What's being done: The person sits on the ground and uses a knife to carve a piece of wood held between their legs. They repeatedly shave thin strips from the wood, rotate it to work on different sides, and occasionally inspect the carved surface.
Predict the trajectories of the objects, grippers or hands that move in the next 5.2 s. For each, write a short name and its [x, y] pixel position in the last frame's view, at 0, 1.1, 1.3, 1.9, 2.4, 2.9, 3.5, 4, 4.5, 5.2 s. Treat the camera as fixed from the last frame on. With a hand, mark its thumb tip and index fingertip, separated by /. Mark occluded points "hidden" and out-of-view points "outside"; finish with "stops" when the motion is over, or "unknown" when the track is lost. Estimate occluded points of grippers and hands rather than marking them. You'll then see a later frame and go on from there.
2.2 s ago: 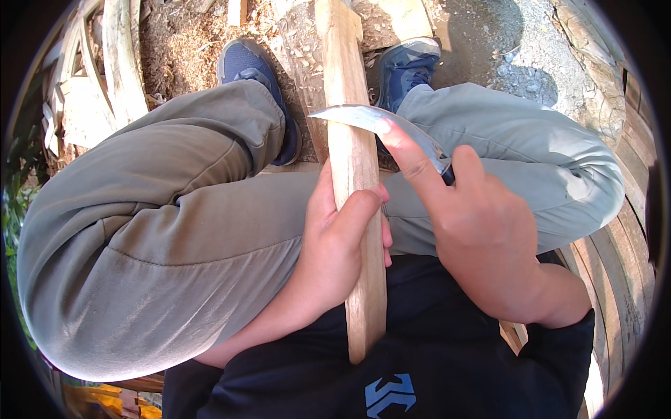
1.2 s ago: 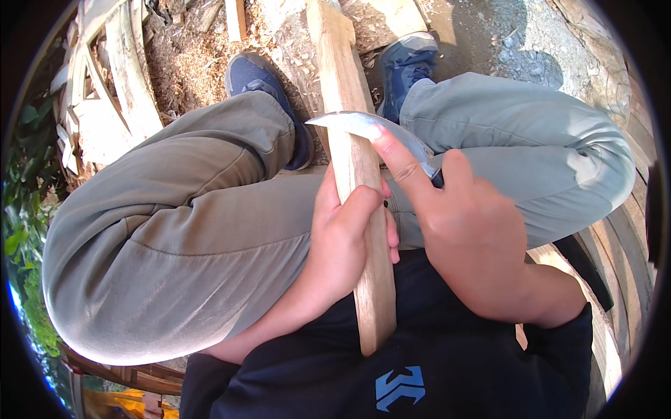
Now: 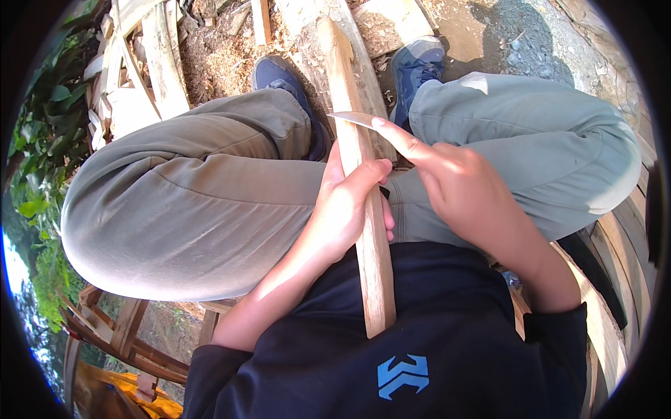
curved carving knife: [388, 127] [371, 98] [383, 123] [375, 123] [378, 122] [373, 119] [383, 118] [392, 79] [381, 121] [355, 111]
left hand: [381, 158]/[378, 162] [379, 167]/[378, 170] [378, 169]/[379, 170] [374, 164]/[375, 168] [376, 168]/[380, 170] [373, 164]/[375, 167] [373, 166]/[377, 168] [378, 165]/[377, 169] [378, 158]/[380, 161] [362, 161]/[377, 163]
right hand: [430, 169]/[387, 124] [410, 139]/[362, 94] [427, 156]/[377, 118] [407, 178]/[359, 123] [416, 172]/[364, 122] [405, 164]/[353, 113] [420, 165]/[369, 119] [426, 106]/[396, 64] [419, 156]/[392, 118] [390, 150]/[355, 110]

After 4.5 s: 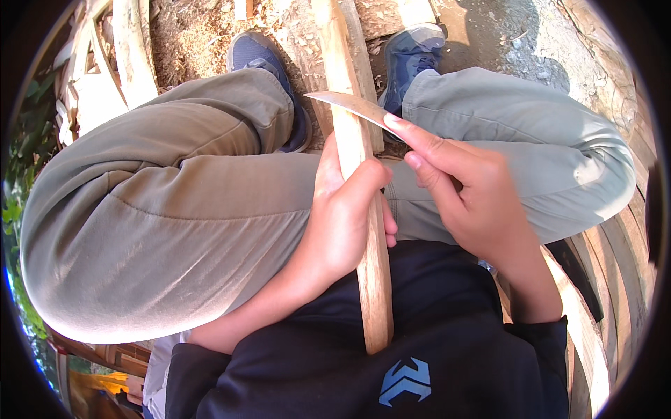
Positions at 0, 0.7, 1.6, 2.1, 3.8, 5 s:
curved carving knife: [386, 118] [356, 105] [377, 71] [380, 105] [343, 84] [379, 93]
left hand: [382, 163]/[379, 162] [362, 163]/[375, 164] [366, 162]/[369, 155] [376, 158]/[377, 157] [373, 155]/[376, 151] [374, 165]/[376, 152]
right hand: [424, 161]/[400, 118] [391, 151]/[357, 104] [416, 106]/[379, 68] [422, 153]/[385, 104] [394, 129]/[347, 78] [412, 127]/[378, 85]

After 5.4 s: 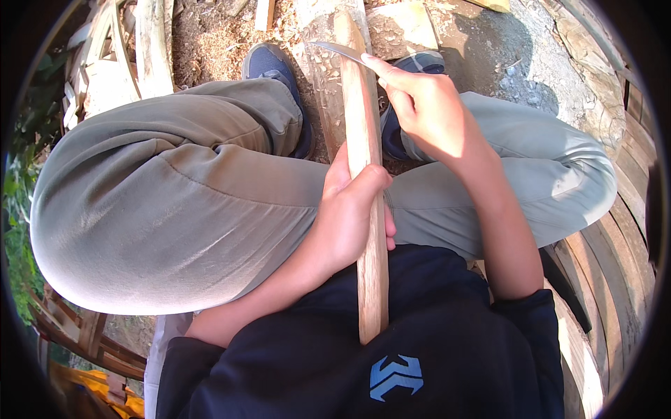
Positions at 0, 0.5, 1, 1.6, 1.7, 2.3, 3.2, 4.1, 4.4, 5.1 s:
long pale wooden stick: [365, 168] [365, 167] [364, 167] [366, 167] [365, 166] [364, 167] [366, 170] [366, 192] [371, 188] [369, 186]
curved carving knife: [367, 62] [373, 79] [387, 105] [397, 122] [395, 118] [396, 113] [388, 110] [386, 129] [386, 99] [396, 127]
right hand: [395, 86]/[369, 56] [400, 107]/[375, 75] [411, 136]/[386, 100] [430, 160]/[402, 119] [428, 162]/[402, 115] [433, 155]/[405, 115] [419, 153]/[397, 108] [410, 177]/[395, 127] [413, 124]/[386, 95] [426, 167]/[400, 123]

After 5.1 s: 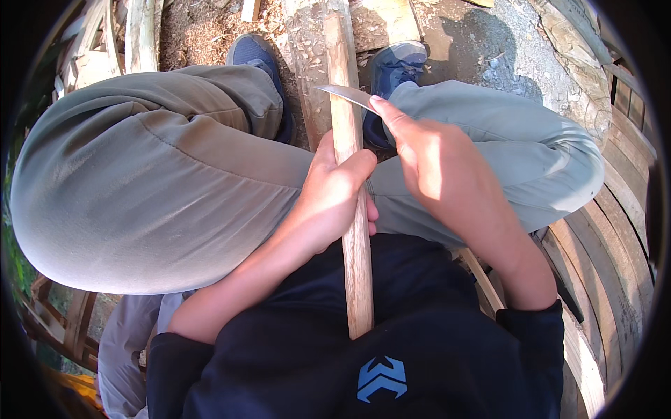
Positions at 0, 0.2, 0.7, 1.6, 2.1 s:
curved carving knife: [379, 106] [370, 104] [381, 102] [360, 88] [361, 89]
left hand: [374, 153]/[363, 156] [369, 151]/[362, 157] [365, 150]/[352, 141] stops
right hand: [409, 145]/[382, 102] [404, 149]/[381, 106] [406, 140]/[381, 97] [402, 135]/[369, 87] [392, 134]/[364, 83]

